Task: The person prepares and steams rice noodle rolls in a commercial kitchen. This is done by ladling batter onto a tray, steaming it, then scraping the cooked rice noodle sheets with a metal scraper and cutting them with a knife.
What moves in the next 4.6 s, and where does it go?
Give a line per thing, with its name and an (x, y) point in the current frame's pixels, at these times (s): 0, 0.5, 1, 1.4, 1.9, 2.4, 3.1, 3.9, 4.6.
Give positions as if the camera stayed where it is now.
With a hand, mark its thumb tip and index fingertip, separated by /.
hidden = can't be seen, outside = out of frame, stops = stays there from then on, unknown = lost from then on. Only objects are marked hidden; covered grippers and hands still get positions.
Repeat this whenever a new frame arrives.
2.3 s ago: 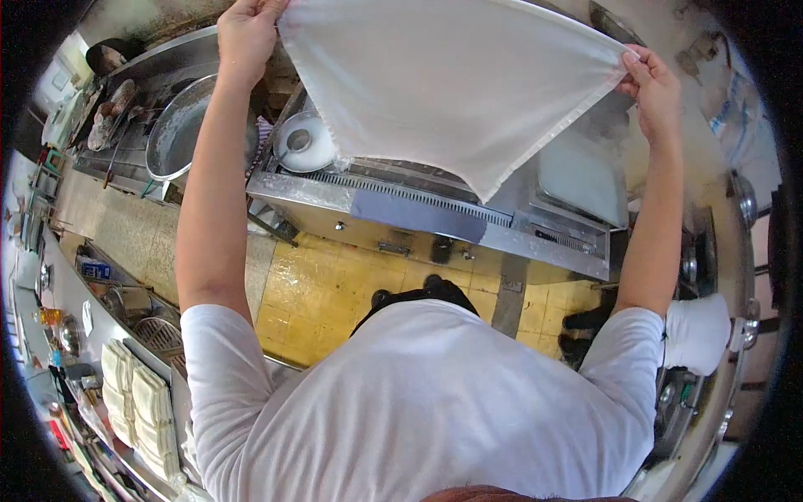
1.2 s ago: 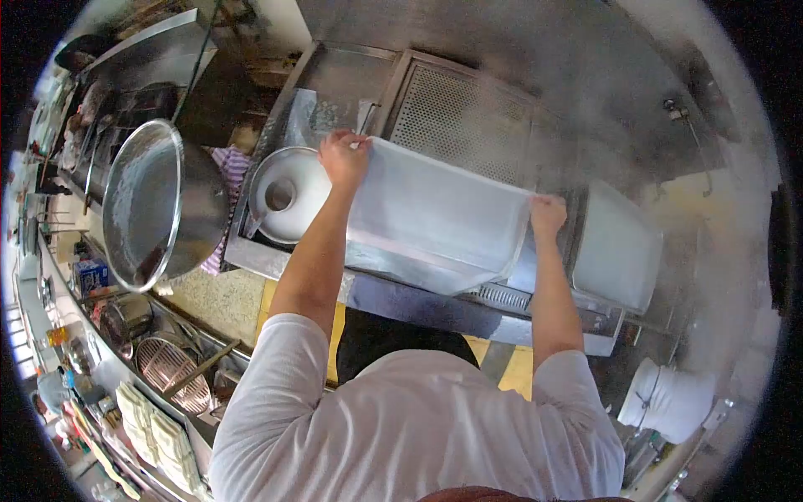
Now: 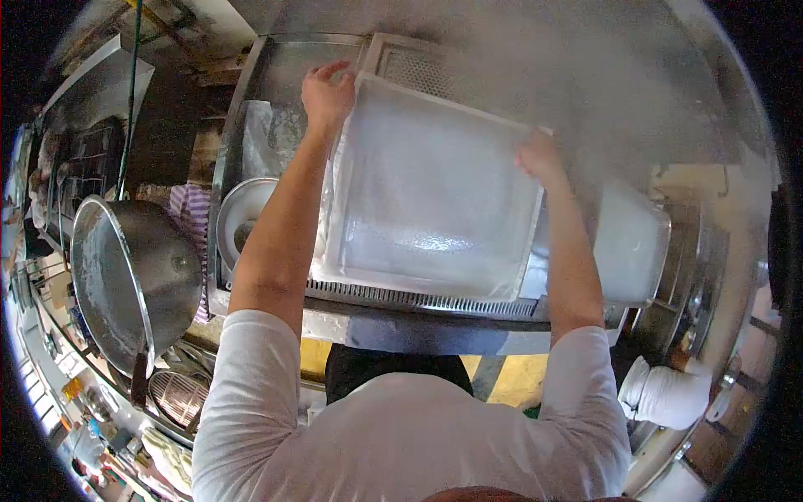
left hand: (348, 75)/(342, 65) (351, 102)/(360, 79) (360, 93)/(365, 68) (352, 257)/(356, 239) (343, 281)/(349, 260) (390, 343)/(392, 331) (366, 373)/(363, 363) (339, 414)/(331, 403) (420, 365)/(423, 350)
right hand: (517, 145)/(522, 138) (380, 109)/(387, 95) (346, 267)/(344, 249) (371, 253)/(368, 244) (538, 277)/(537, 269) (583, 192)/(588, 184) (518, 217)/(546, 176) (356, 251)/(363, 258) (594, 272)/(598, 267)

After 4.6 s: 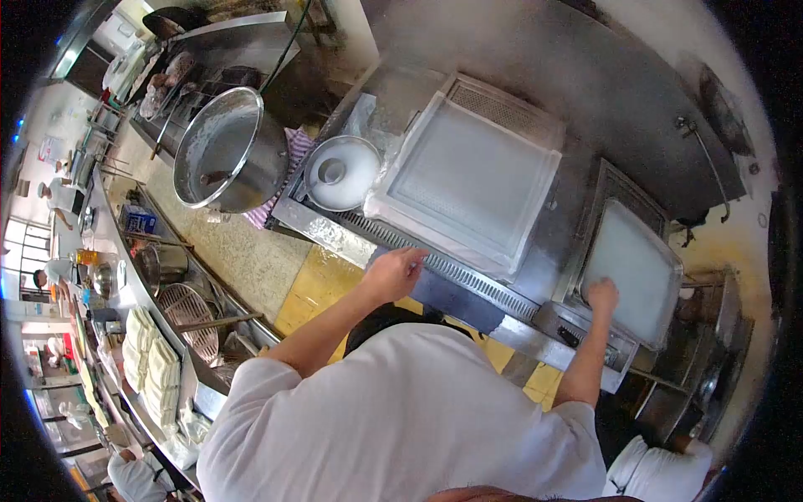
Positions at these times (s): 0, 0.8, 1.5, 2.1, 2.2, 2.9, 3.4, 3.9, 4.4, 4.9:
long wooden-handled ladle: (220, 176) (220, 176) (210, 166) (223, 161) (215, 164) (208, 182) (201, 188) (195, 192) (201, 184) (207, 173)
left hand: (419, 268)/(425, 255) (212, 232)/(208, 219) (197, 206)/(200, 203) (197, 207)/(198, 203) (197, 206)/(198, 202) stops
right hand: (596, 283)/(601, 281) (240, 200)/(228, 175) (219, 157)/(224, 146) (235, 163)/(244, 156) (227, 155)/(234, 150) (213, 169)/(220, 162) (203, 175)/(212, 168) (198, 184)/(205, 175) (207, 176)/(210, 172) (215, 164)/(220, 163)

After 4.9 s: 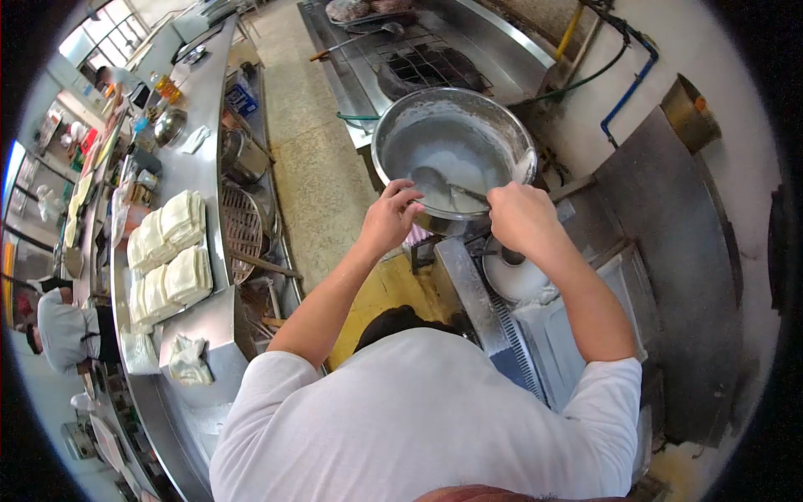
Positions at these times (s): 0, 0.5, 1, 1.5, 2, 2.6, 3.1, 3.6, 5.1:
long wooden-handled ladle: (464, 191) (463, 186) (462, 172) (467, 167) (461, 158) (396, 128) (390, 126) (383, 140) (391, 117)
small steel measuring cup: (512, 255) (512, 255) (512, 255) (512, 255) (512, 255) (512, 251) (555, 232) (464, 168) (439, 183)
large steel batter pot: (453, 156) (452, 156) (450, 152) (445, 147) (445, 147) (454, 154) (450, 153) (437, 153) (448, 154)
left hand: (419, 205)/(420, 196) (421, 206)/(420, 198) (418, 207)/(419, 196) (408, 175)/(409, 162) (451, 167)/(453, 162) (403, 120)/(392, 97) (397, 121)/(391, 107) (390, 128)/(386, 111) (399, 111)/(394, 111)
right hand: (505, 212)/(504, 211) (505, 211)/(505, 209) (500, 194)/(502, 195) (502, 187)/(505, 186) (480, 155)/(481, 136) (492, 242)/(496, 259) (549, 243)/(544, 242) (481, 175)/(480, 174) (454, 195)/(452, 201)

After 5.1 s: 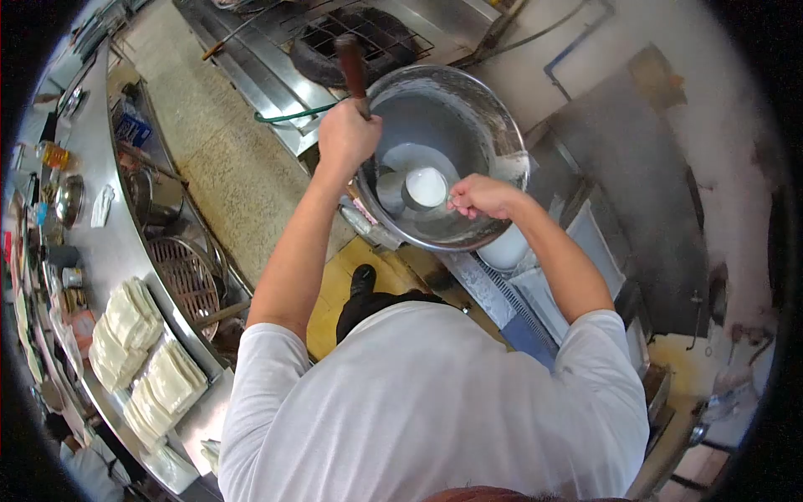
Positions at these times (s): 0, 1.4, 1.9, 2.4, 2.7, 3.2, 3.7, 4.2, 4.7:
long wooden-handled ladle: (363, 125) (394, 115) stops
small steel measuring cup: (427, 188) (612, 287) (602, 292) (597, 298) (600, 301) (627, 280) (627, 310) (626, 325) (631, 323)
large steel batter pot: (439, 158) (425, 150) stops
left hand: (375, 117)/(364, 117) (521, 278)/(519, 270) (551, 311)/(550, 304) (553, 286)/(554, 278) (550, 277)/(552, 269) (569, 292)/(572, 281) (581, 288)/(579, 259) (597, 285)/(600, 255) unknown
right hand: (453, 202)/(453, 210) (606, 303)/(608, 309) (596, 303)/(595, 307) (592, 310)/(589, 313) (591, 315)/(590, 314) (615, 303)/(620, 293) (612, 336)/(618, 323) (609, 351)/(619, 336) (614, 348)/(620, 335)

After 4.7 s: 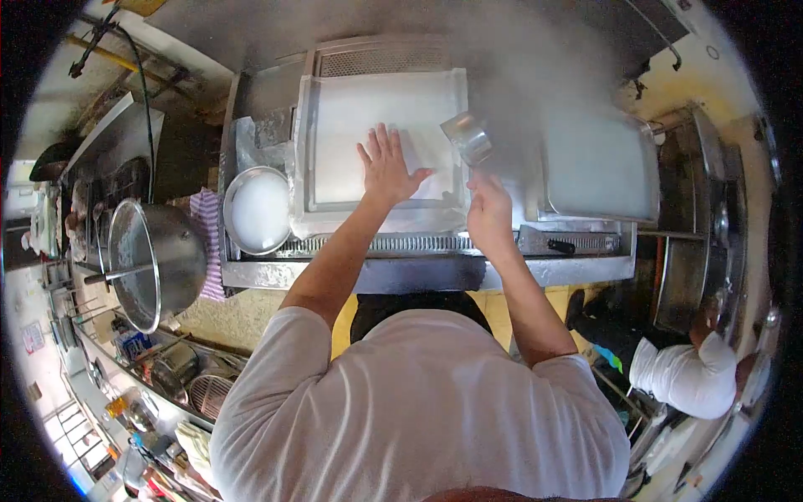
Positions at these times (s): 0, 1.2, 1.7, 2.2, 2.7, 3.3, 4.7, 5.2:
small steel measuring cup: (465, 137) (393, 187) (275, 220) (269, 210) (254, 229) stops
steel steamer lid with rag on its handle: hidden hidden (284, 479) (284, 479) (291, 471) (249, 470) (396, 125) (360, 126)
right hand: (482, 194)/(472, 169) (445, 225)/(430, 205) (314, 245)/(305, 230) (279, 219)/(276, 212) (281, 235)/(281, 229) (544, 166)/(551, 156) (558, 329)/(562, 323) (388, 88)/(405, 66)

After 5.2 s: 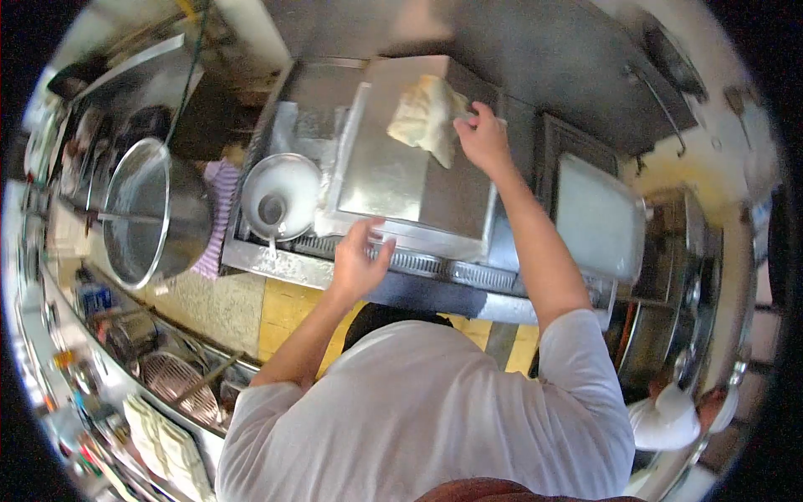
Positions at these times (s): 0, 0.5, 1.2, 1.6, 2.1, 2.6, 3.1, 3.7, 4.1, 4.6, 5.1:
white steaming cloth: (328, 481) (328, 481) (328, 481) (328, 481) (328, 481) (341, 475) (336, 484) (349, 438) (349, 428) (408, 426) (552, 309)
left hand: (390, 240)/(380, 221) (319, 290)/(309, 281) (446, 336)/(436, 324) (413, 328)/(414, 319) (334, 474)/(333, 448) (388, 499)/outside outside (390, 495)/(396, 484) (397, 481)/(396, 473) (463, 458)/(462, 451) (581, 393)/(595, 391)
right hand: (457, 119)/(473, 105) (427, 106)/(445, 87) (567, 223)/(565, 230) (479, 308)/(464, 320) (345, 423)/(323, 404) (351, 478)/(326, 475) outside (309, 429)/(309, 429) (346, 413)/(344, 414) (476, 437)/(459, 430) (633, 320)/(636, 310)

